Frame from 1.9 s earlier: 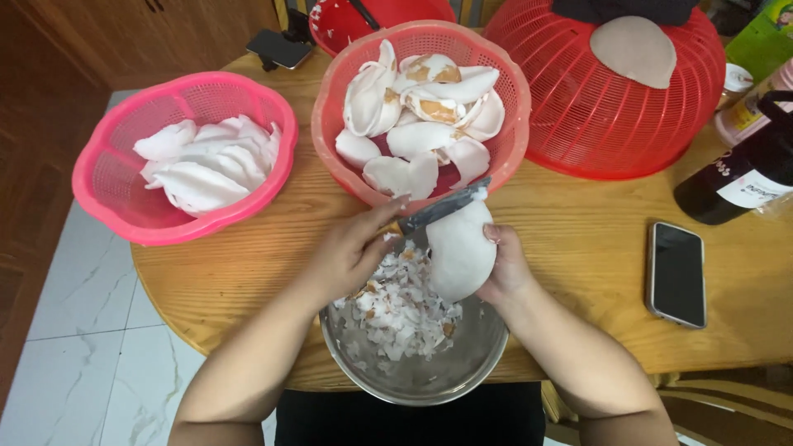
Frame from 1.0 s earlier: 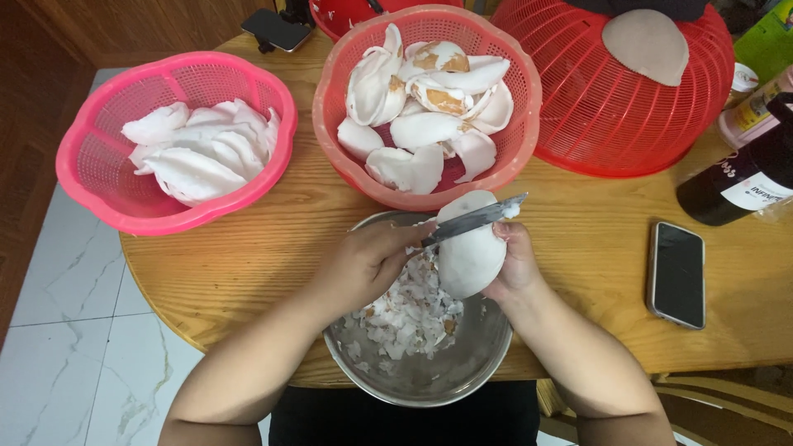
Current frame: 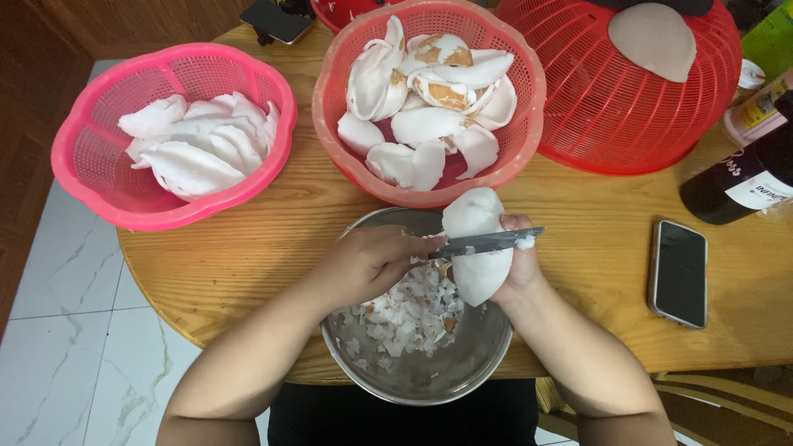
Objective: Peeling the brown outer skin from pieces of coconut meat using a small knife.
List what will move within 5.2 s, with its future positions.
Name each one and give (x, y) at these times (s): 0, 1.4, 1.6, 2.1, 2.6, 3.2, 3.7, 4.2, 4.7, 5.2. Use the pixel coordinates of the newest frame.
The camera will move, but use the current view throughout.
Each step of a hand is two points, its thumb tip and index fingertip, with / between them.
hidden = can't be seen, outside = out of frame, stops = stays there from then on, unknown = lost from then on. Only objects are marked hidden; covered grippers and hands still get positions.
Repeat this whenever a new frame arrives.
small knife: (472, 244) (468, 224) (467, 229) (474, 246) (478, 269) (478, 249) (478, 263) (480, 275) (477, 307) (442, 212)
white coconut meat piece: (478, 248) (483, 242) (483, 244) (483, 242) (491, 236) (491, 243) (492, 247) (491, 247) (486, 237) (466, 249)
left hand: (413, 253)/(436, 250) (413, 245)/(440, 225) (414, 243)/(444, 223) (414, 257)/(442, 243) (417, 272)/(450, 262) (415, 259)/(447, 245) (420, 268)/(447, 256) (423, 273)/(450, 263) (423, 292)/(452, 293) (392, 236)/(413, 210)
right hand: (500, 215)/(463, 210) (513, 212)/(467, 214) (514, 210)/(464, 216) (502, 219)/(470, 219) (517, 219)/(471, 221) (515, 223)/(467, 221) (517, 226)/(464, 226) (518, 230)/(466, 228) (519, 214)/(466, 209) (490, 203)/(453, 201)

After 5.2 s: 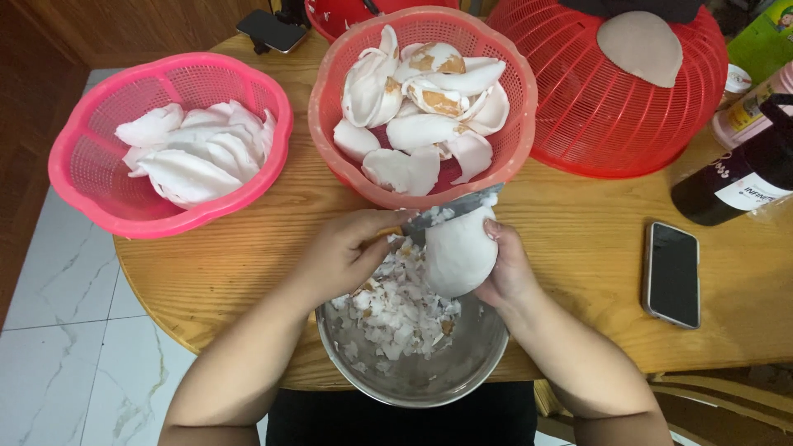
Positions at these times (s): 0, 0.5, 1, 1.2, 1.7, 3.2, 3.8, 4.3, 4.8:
small knife: (437, 216) (464, 250) (441, 210) (443, 212) (452, 222) (460, 235) (471, 264) (467, 245) (480, 277)
white coconut meat piece: (461, 251) (464, 235) (457, 247) (456, 250) (459, 246) (459, 249) (465, 234) (462, 238) (467, 231)
left hand: (389, 239)/(408, 214) (413, 262)/(436, 247) (400, 237)/(418, 211) (398, 238)/(418, 214) (402, 243)/(426, 221) (407, 251)/(430, 238) (415, 269)/(439, 258) (411, 258)/(433, 245) (419, 273)/(447, 267)
right hand: (483, 206)/(448, 205) (492, 208)/(456, 203) (473, 203)/(450, 189) (474, 208)/(450, 194) (480, 210)/(454, 206) (469, 196)/(442, 204) (481, 198)/(456, 206) stops

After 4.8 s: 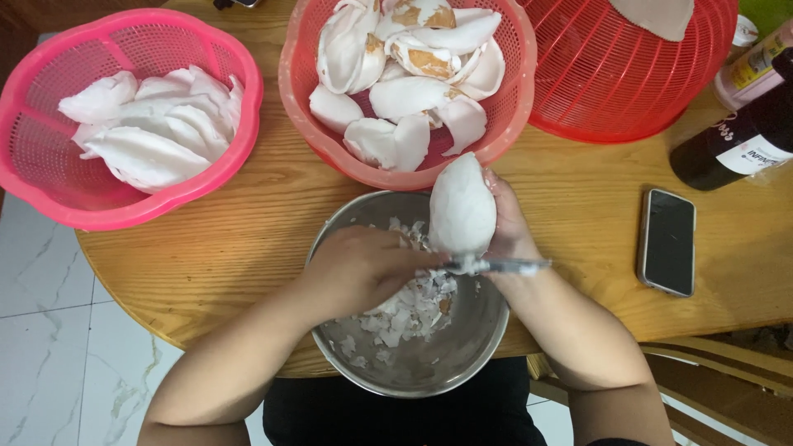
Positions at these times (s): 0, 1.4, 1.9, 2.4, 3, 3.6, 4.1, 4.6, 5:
small knife: (478, 265) (461, 226) (464, 228) (468, 244) (459, 214) (463, 229) (466, 238) (448, 198) (450, 207)
white coconut meat piece: (462, 211) (464, 211) (462, 214) (465, 212) (467, 219) (464, 216) (468, 215) (452, 213) (457, 226)
left hand: (412, 262)/(442, 255) (400, 245)/(423, 230) (401, 242)/(426, 230) (409, 252)/(432, 244) (396, 235)/(421, 220) (399, 242)/(422, 229) (401, 249)/(422, 237) (396, 222)/(415, 204) (401, 232)/(420, 210)
right hand: (478, 174)/(453, 182) (490, 166)/(462, 173) (488, 168)/(461, 178) (495, 165)/(468, 173) (494, 166)/(464, 172) (488, 169)/(456, 178) (491, 167)/(458, 177) (488, 164)/(446, 170) (471, 189)/(441, 187)

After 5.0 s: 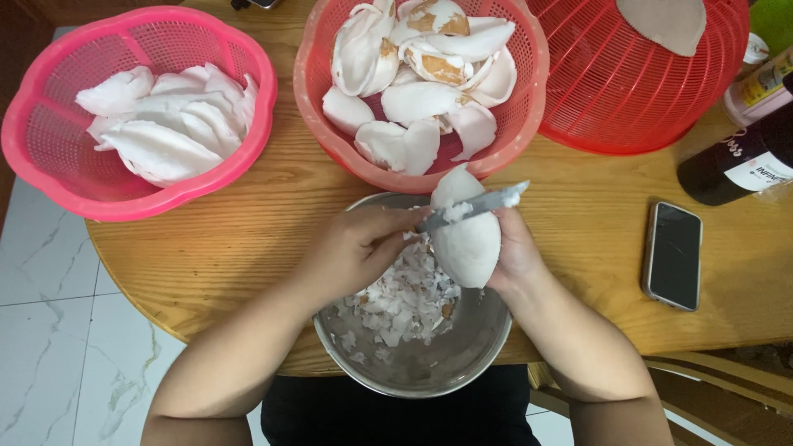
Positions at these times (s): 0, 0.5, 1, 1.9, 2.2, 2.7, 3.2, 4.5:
small knife: (461, 211) (468, 228) (477, 247) (475, 227) (475, 233) (478, 245) (472, 217) (473, 220)
white coconut meat piece: (466, 230) (467, 220) (468, 220) (477, 215) (477, 216) (481, 212) (481, 223) (478, 220)
left hand: (411, 234)/(430, 213) (411, 245)/(433, 229) (414, 254)/(439, 242) (413, 245)/(435, 233) (412, 249)/(434, 237) (415, 255)/(441, 243) (413, 239)/(436, 222) (411, 241)/(435, 226)
right hand: (481, 195)/(451, 192) (483, 188)/(450, 188) (487, 187)/(454, 193) (499, 183)/(472, 183) (501, 184)/(476, 184) (506, 176)/(476, 183) (504, 178)/(476, 183) (499, 177)/(469, 184)

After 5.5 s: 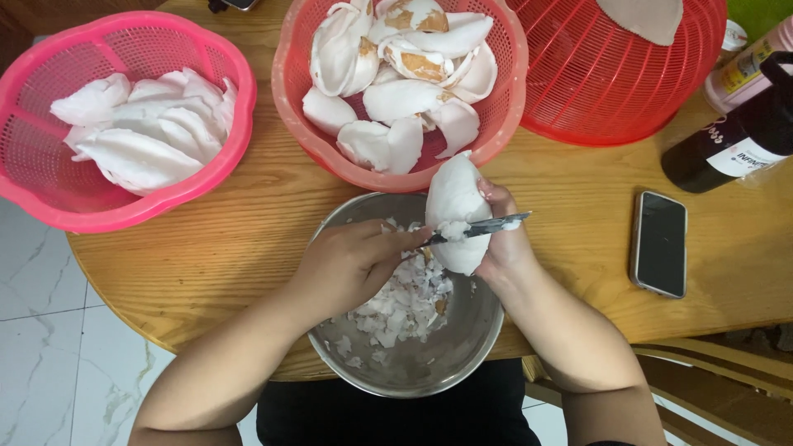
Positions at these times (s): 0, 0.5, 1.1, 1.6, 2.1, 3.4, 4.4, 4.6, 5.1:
small knife: (462, 230) (477, 277) (465, 231) (467, 239) (474, 265) (470, 249) (455, 226) (452, 279) (444, 208)
left hand: (395, 249)/(422, 236) (410, 275)/(441, 267) (403, 247)/(426, 237) (404, 254)/(423, 247) (404, 262)/(432, 257) (406, 256)/(429, 251) (386, 235)/(421, 219) (394, 270)/(419, 272) (389, 234)/(413, 206)

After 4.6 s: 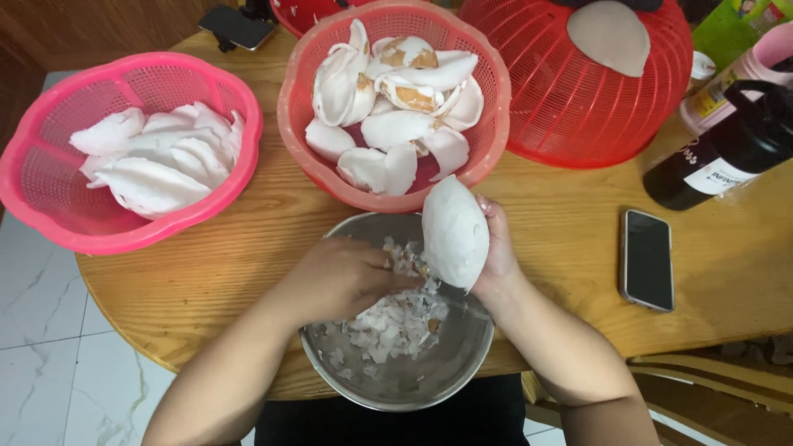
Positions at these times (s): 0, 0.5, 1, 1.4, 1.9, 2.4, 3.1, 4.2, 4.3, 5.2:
small knife: (446, 290) (437, 224) (444, 237) (458, 272) (462, 268) (462, 267) (456, 253) (461, 252) (462, 256) (465, 268)
left hand: (393, 282)/(416, 284) (388, 249)/(409, 222) (390, 256)/(413, 233) (397, 274)/(431, 260) (401, 266)/(431, 259) (400, 270)/(431, 263) (398, 261)/(423, 252) (397, 259)/(421, 252) (401, 262)/(428, 254) (399, 263)/(427, 263)
right hand: (476, 194)/(446, 200) (476, 197)/(447, 200) (482, 197)/(451, 203) (485, 187)/(449, 194) (483, 188)/(448, 193) (483, 191)/(449, 194) (480, 189)/(456, 199) (490, 182)/(455, 192) (488, 180)/(456, 193) (490, 188)/(457, 192)

